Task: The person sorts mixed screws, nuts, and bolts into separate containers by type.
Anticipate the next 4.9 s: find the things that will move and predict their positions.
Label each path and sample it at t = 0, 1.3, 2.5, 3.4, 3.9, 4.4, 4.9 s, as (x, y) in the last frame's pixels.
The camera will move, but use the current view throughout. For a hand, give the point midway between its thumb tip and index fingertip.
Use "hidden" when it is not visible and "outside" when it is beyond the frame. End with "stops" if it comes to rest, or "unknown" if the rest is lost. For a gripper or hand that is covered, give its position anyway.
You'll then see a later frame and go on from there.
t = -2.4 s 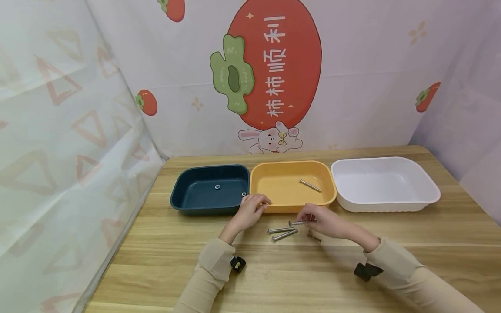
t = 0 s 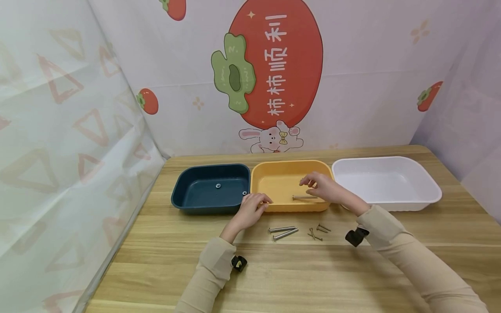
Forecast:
right hand: (305, 190) (296, 219) (288, 237) (286, 238) (288, 239) (289, 244) (289, 244)

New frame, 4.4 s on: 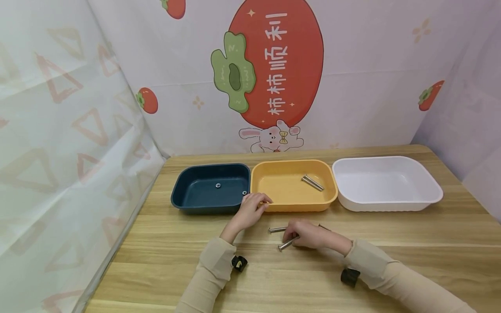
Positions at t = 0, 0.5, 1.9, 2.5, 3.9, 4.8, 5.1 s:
long silver bolt: (289, 243) (289, 242) (293, 224) (295, 214) (297, 196) (298, 189) (298, 191)
right hand: (289, 244) (289, 244) (294, 228) (296, 217) (298, 198) (299, 191) (300, 190)

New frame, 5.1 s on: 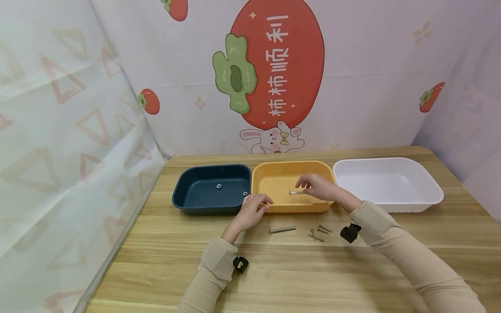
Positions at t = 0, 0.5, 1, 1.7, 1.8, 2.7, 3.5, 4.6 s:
right hand: (300, 190) (298, 193) (296, 203) (290, 220) (289, 222) (285, 232) (282, 232) (282, 235)

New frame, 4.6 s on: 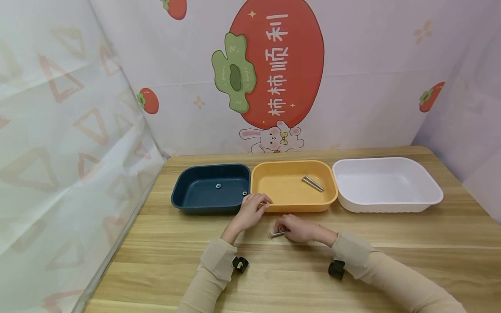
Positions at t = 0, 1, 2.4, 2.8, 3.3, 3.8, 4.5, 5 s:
long silver bolt: (279, 234) (288, 229) (299, 203) (300, 198) (300, 193) (300, 190) hidden hidden
right hand: (281, 235) (290, 232) (302, 205) (301, 200) (301, 195) (302, 192) (305, 190) (327, 191)

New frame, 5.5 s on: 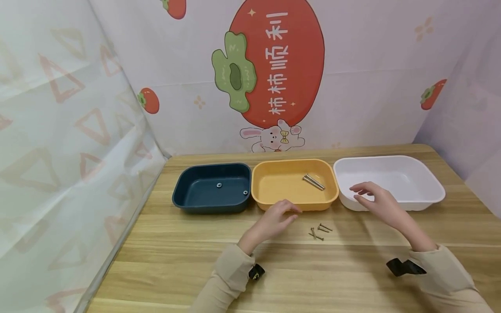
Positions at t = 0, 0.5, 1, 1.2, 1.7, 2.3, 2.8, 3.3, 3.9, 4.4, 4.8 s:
small brass screw: (313, 232) (313, 232) (313, 232) (313, 232) (313, 232) (313, 233) (313, 231) (315, 233) (318, 231) (323, 229) (331, 227)
left hand: (300, 216) (311, 224) (313, 228) (314, 228) (312, 230) (313, 231) (314, 231) (314, 233) (316, 231) (322, 229) (331, 228)
right hand: (354, 194) (380, 198) (401, 202) (408, 203) (413, 203) stops

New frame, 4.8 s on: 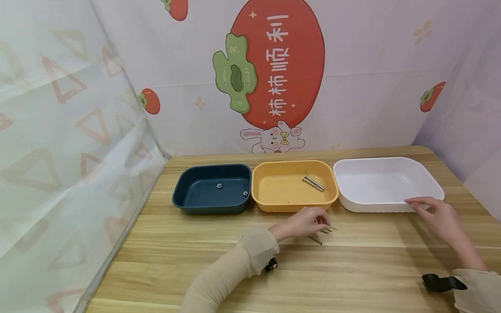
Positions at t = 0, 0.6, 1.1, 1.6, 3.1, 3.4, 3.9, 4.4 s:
small brass screw: (331, 228) (342, 216) (353, 203) (355, 198) hidden (353, 200) stops
left hand: (331, 228) (346, 217) (353, 206) (355, 200) (351, 206) (349, 215) (343, 229) (329, 235)

